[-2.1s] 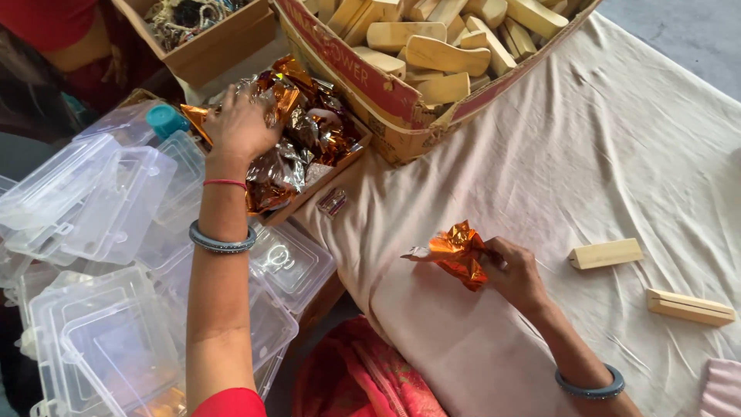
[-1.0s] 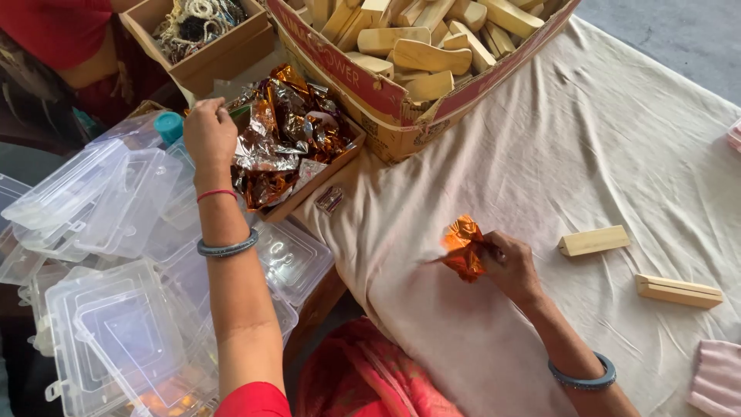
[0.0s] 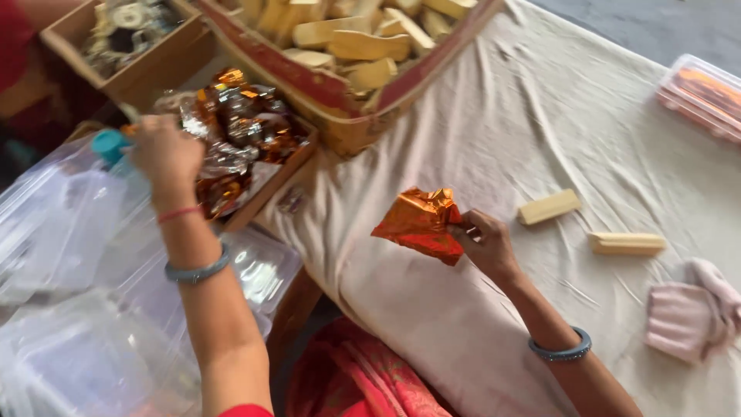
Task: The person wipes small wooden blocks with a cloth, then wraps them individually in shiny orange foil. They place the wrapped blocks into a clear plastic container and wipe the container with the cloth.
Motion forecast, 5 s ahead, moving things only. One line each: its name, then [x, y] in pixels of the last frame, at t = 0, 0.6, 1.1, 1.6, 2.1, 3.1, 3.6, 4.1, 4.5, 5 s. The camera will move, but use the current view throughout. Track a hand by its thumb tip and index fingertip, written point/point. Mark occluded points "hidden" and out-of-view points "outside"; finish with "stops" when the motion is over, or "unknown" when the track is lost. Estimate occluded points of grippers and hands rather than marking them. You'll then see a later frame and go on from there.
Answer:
orange and silver foil sheet: [421, 224] [510, 245] [562, 232] [542, 243] [539, 238] [535, 256] [533, 252] [531, 244] [542, 221] [548, 247]
left hand: [184, 137]/[173, 122] [527, 204]/[520, 183] [539, 238]/[558, 220] [536, 232]/[545, 239] [516, 218]/[524, 224] [519, 211]/[523, 216] [528, 218]/[541, 193] [503, 194]/[507, 185] [543, 266]/[570, 241] [554, 284]/[578, 252]
right hand: [453, 226]/[458, 223] [535, 240]/[534, 232] [615, 242]/[586, 227] [545, 244]/[586, 217] [588, 244]/[581, 241] [584, 246]/[595, 250] [551, 253]/[565, 241] [553, 258]/[575, 229] [552, 256]/[580, 225] [589, 213]/[576, 190]

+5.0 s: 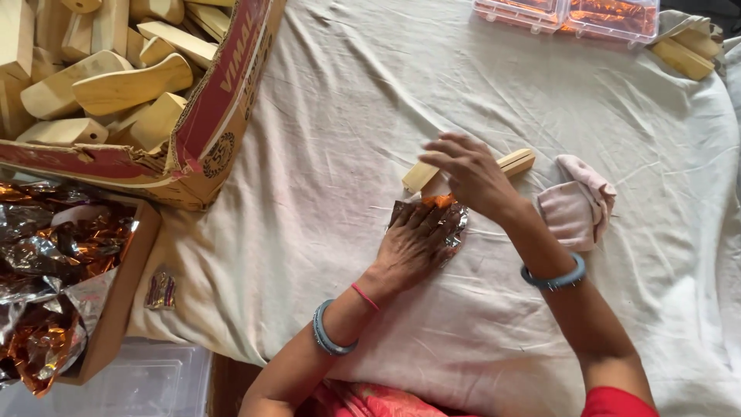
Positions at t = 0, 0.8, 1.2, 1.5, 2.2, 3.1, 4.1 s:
orange and silver foil sheet: [431, 215] [445, 192] [449, 177] [434, 176] [439, 201] [438, 196] [436, 177]
plain wooden block: [420, 175] [560, 163] [445, 214] [459, 168] [451, 187] [450, 179] [450, 152]
small pink cloth: [575, 204] [579, 219] [609, 203] stops
left hand: [451, 247]/[457, 207] [468, 235]/[474, 199] [465, 230]/[476, 186] [463, 232]/[468, 200] [445, 159]/[443, 132] [416, 143]/[417, 136] [477, 257]/[482, 213]
right hand: [449, 165]/[427, 150] [562, 173]/[581, 154] [443, 232]/[438, 201] [460, 185]/[467, 159] [450, 206]/[454, 178] [450, 199]/[458, 167] [453, 168]/[462, 154]

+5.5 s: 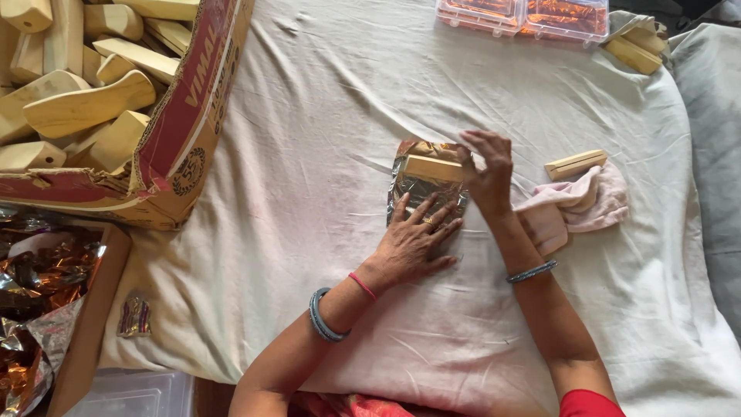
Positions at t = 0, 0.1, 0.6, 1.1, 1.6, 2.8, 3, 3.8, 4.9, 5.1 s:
orange and silver foil sheet: [426, 188] [429, 189] [430, 190] [428, 191] [427, 190] [440, 186] [441, 186] [438, 186] stops
plain wooden block: [433, 169] [433, 169] [433, 169] [433, 169] [433, 169] [447, 169] [448, 170] [445, 169] [438, 168] [437, 172]
left hand: [456, 260]/[460, 219] [457, 259]/[460, 219] [457, 259]/[460, 219] [456, 259]/[460, 218] [446, 260]/[450, 219] [419, 174]/[430, 158] [420, 173]/[430, 156] [419, 168]/[428, 156] [424, 165]/[419, 161] [419, 164]/[418, 161]
right hand: [458, 148]/[461, 136] [466, 150]/[467, 134] [462, 158]/[459, 151] [463, 173]/[461, 167] [463, 174]/[464, 168] [464, 173]/[473, 163] [480, 174]/[485, 174] [467, 193]/[463, 191] [456, 171]/[458, 167] [455, 172]/[457, 167]

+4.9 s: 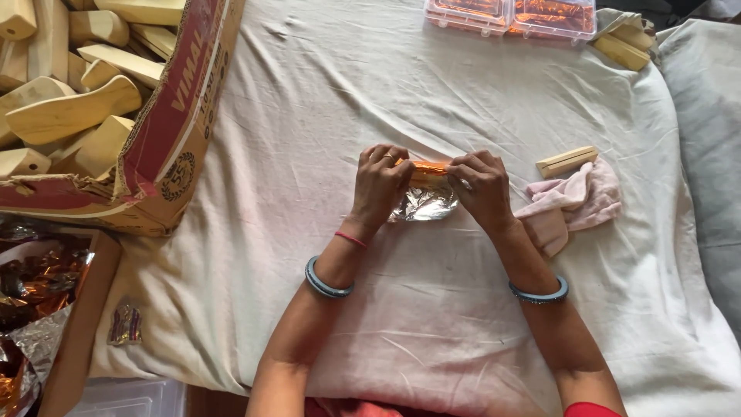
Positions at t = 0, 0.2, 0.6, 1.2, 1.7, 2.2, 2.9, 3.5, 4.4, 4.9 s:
orange and silver foil sheet: [426, 191] [428, 195] [426, 191] [423, 193] [424, 193] [422, 191] [407, 185] [411, 185] [408, 182] [407, 179]
plain wooden block: [430, 173] [429, 176] [428, 173] [426, 174] [427, 175] [425, 177] [414, 176] stops
left hand: [415, 169]/[411, 166] [410, 169]/[410, 166] [407, 168]/[409, 151] [406, 173]/[403, 172] [406, 181]/[407, 174] [398, 182]/[402, 160] [445, 244]/[439, 214] [450, 254]/[442, 214] [451, 253]/[439, 208] [451, 253]/[436, 215]
right hand: [447, 175]/[449, 171] [446, 176]/[448, 170] [448, 173]/[451, 166] [443, 179]/[447, 175] [440, 180]/[447, 176] [439, 188]/[441, 166] [432, 187]/[437, 169] [439, 179]/[439, 160] [434, 190]/[437, 182] [437, 190]/[437, 172]

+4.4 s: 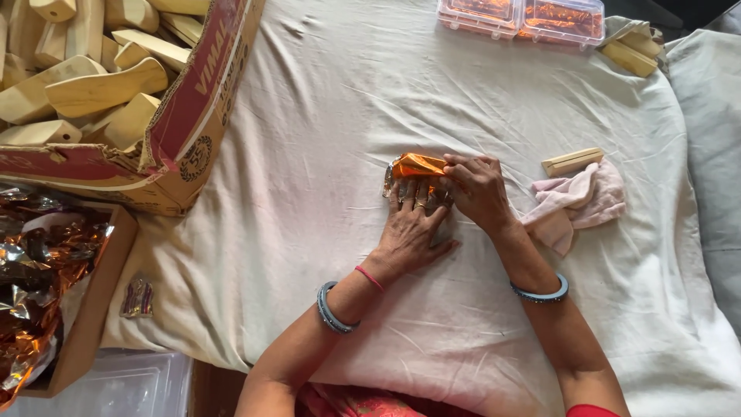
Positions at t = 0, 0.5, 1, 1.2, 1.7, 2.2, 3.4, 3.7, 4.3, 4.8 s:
orange and silver foil sheet: [417, 171] [416, 169] [417, 169] [417, 169] [418, 173] [416, 174] [421, 189] stops
plain wooden block: [423, 166] [422, 162] [423, 161] [423, 161] [425, 167] [423, 168] [426, 188] stops
left hand: [456, 242]/[446, 198] [456, 242]/[443, 205] [458, 240]/[445, 199] [457, 240]/[445, 200] [457, 242]/[446, 195] [457, 242]/[449, 192] [442, 223]/[434, 211] [374, 172]/[377, 173] [397, 182]/[384, 192] [390, 177]/[379, 185]
right hand: [442, 180]/[446, 172] [445, 181]/[445, 163] [445, 178]/[447, 165] [444, 178]/[447, 167] [442, 185]/[445, 173] [444, 182]/[443, 173] [434, 202]/[434, 170] [430, 202]/[427, 179] stops

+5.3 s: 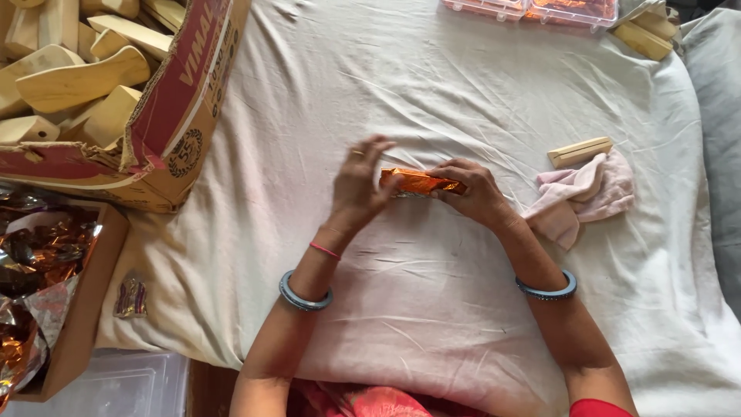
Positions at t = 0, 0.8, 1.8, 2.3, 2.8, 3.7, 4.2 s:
orange and silver foil sheet: [420, 182] [428, 181] [430, 188] [440, 113] [443, 88] [454, 101] [454, 101]
plain wooden block: [423, 182] [428, 181] [430, 188] [440, 113] [443, 88] [454, 101] [454, 101]
grooved wooden block: [580, 152] [580, 152] [580, 152] [580, 152] [580, 152] [558, 157] [386, 208]
left hand: [392, 168]/[382, 149] [409, 190]/[411, 168] [403, 206]/[405, 179] [440, 265]/[437, 257] [445, 276]/[437, 268] [452, 269]/[437, 262] [450, 285]/[447, 276]
right hand: [431, 195]/[428, 173] [445, 185]/[444, 167] [438, 202]/[434, 180] [458, 132]/[461, 114] [460, 109]/[465, 83] [556, 168]/[561, 137] [419, 199]/[411, 175]

